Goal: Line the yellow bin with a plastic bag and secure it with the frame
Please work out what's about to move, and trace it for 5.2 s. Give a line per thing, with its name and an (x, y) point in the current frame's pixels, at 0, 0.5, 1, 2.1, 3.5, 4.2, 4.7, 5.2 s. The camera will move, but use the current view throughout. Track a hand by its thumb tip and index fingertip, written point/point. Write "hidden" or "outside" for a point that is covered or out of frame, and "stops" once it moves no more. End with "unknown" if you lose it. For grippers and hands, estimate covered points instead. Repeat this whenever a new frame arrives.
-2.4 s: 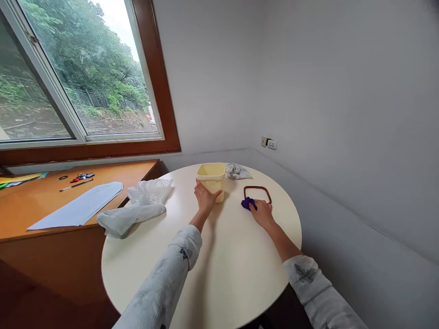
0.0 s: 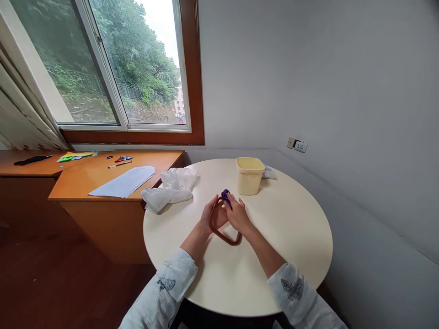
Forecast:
brown square bin frame: (226, 222) (221, 217) (219, 215) (220, 217) (224, 216) (230, 211) stops
purple cloth: (226, 197) (206, 207) (209, 228) (237, 212) (240, 215) (248, 207) (273, 198) (283, 201)
left hand: (220, 195)/(230, 198) (210, 195)/(223, 196) (210, 198)/(212, 199) (212, 198)/(223, 195) (217, 201)/(221, 192) (218, 198)/(221, 198) stops
right hand: (225, 202)/(223, 194) (209, 214)/(203, 204) (212, 219)/(206, 228) (237, 205)/(236, 201) (238, 207)/(238, 205) (250, 197)/(248, 198) (286, 192)/(275, 193) (286, 195)/(285, 195)

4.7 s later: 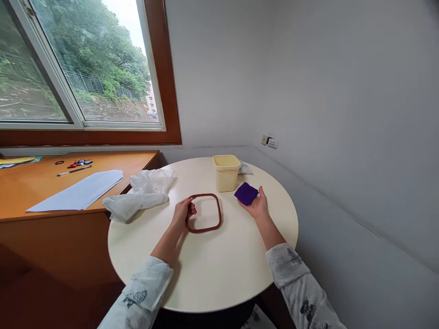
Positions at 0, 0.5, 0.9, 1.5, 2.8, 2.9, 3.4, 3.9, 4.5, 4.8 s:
yellow plastic bin: (226, 173) (226, 173) (226, 173) (226, 173) (226, 173) (226, 173) (226, 173) (226, 173) (222, 174) (213, 176)
brown square bin frame: (204, 213) (204, 213) (204, 212) (211, 211) (258, 198) (259, 197) (258, 200) stops
purple cloth: (246, 193) (256, 195) (256, 198) stops
left hand: (194, 198)/(195, 198) (195, 199)/(196, 199) (195, 197)/(196, 198) (201, 197)/(202, 198) (206, 201)/(211, 199) (206, 201)/(210, 198) (203, 202)/(205, 201) (198, 203)/(195, 205) stops
right hand: (259, 186)/(249, 188) (260, 189)/(259, 189) (260, 190)/(268, 185) (225, 207)/(224, 207) (270, 198)/(271, 194) (271, 199)/(271, 195) (266, 199)/(266, 192) (237, 192)/(234, 179) (227, 172)/(227, 167) (218, 175)/(218, 170)

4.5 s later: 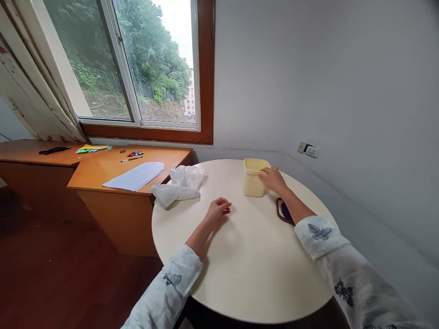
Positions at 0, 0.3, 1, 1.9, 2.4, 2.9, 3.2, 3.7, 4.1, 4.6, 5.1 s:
yellow plastic bin: (255, 177) (247, 179) (239, 178) stops
large translucent white plastic bag: (180, 186) (180, 186) (180, 186) (184, 183) (214, 214) (245, 225) (237, 218) (236, 219) (234, 218) (227, 206) (245, 198)
left hand: (232, 203)/(228, 205) (232, 204)/(227, 206) (217, 194)/(213, 197) (183, 190)/(181, 187) (215, 193)/(214, 190) (222, 222)/(227, 190) (207, 215)/(212, 199) (207, 204)/(206, 205) (207, 211)/(204, 207) (187, 203)/(189, 197) (222, 205)/(220, 204)
right hand: (261, 176)/(261, 171) (252, 178)/(252, 173) (256, 192)/(259, 179) (258, 205)/(253, 200) (235, 216)/(240, 197) unknown

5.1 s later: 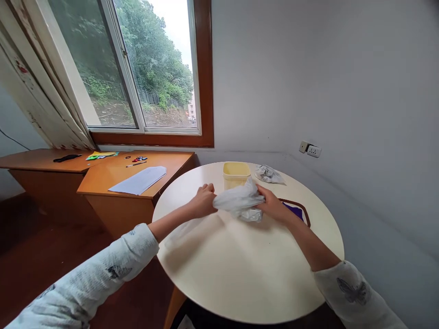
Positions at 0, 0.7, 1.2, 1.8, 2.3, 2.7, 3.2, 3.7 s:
large translucent white plastic bag: (238, 200) (251, 148) (248, 141) (241, 153) (236, 150) (236, 153) (235, 154) (235, 157)
left hand: (216, 206)/(215, 206) (228, 155)/(227, 155) (238, 155)/(237, 158) (237, 150)/(233, 151) (232, 145)/(232, 144) (220, 147)/(220, 143) (223, 153)/(222, 156) (200, 157)/(206, 152)
right hand: (252, 204)/(244, 188) (273, 149)/(270, 136) (267, 134)/(265, 126) (252, 151)/(251, 151) (241, 149)/(235, 145) (252, 157)/(251, 156) (258, 145)/(259, 141) (270, 163)/(269, 157)

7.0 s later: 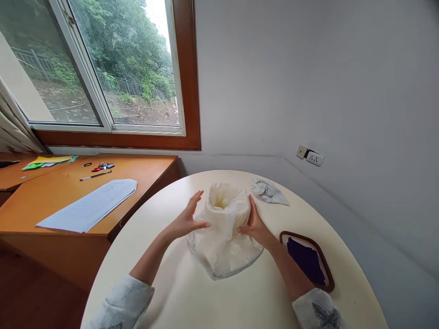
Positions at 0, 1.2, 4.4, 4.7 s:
yellow plastic bin: (226, 211) (244, 266) outside outside
large translucent white plastic bag: (224, 231) (231, 266) outside outside
left hand: (210, 224)/(208, 193) (225, 286)/(225, 295) outside outside
right hand: (239, 228)/(248, 196) (254, 275)/(253, 281) unknown

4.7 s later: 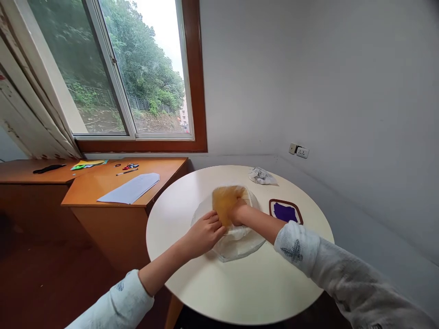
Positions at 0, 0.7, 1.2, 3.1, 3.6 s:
yellow plastic bin: (229, 210) (231, 210) (230, 210) (232, 210) (226, 197)
large translucent white plastic bag: (231, 227) (230, 223) (229, 221) (233, 226) (230, 217)
left hand: (226, 230)/(221, 236) (224, 227)/(223, 234) (224, 225)/(224, 231) (229, 229)/(226, 233) (224, 203)/(218, 207)
right hand: (228, 221)/(221, 211) (228, 221)/(227, 216) (221, 211)/(221, 203) (225, 211)/(226, 209) (229, 196)/(227, 193)

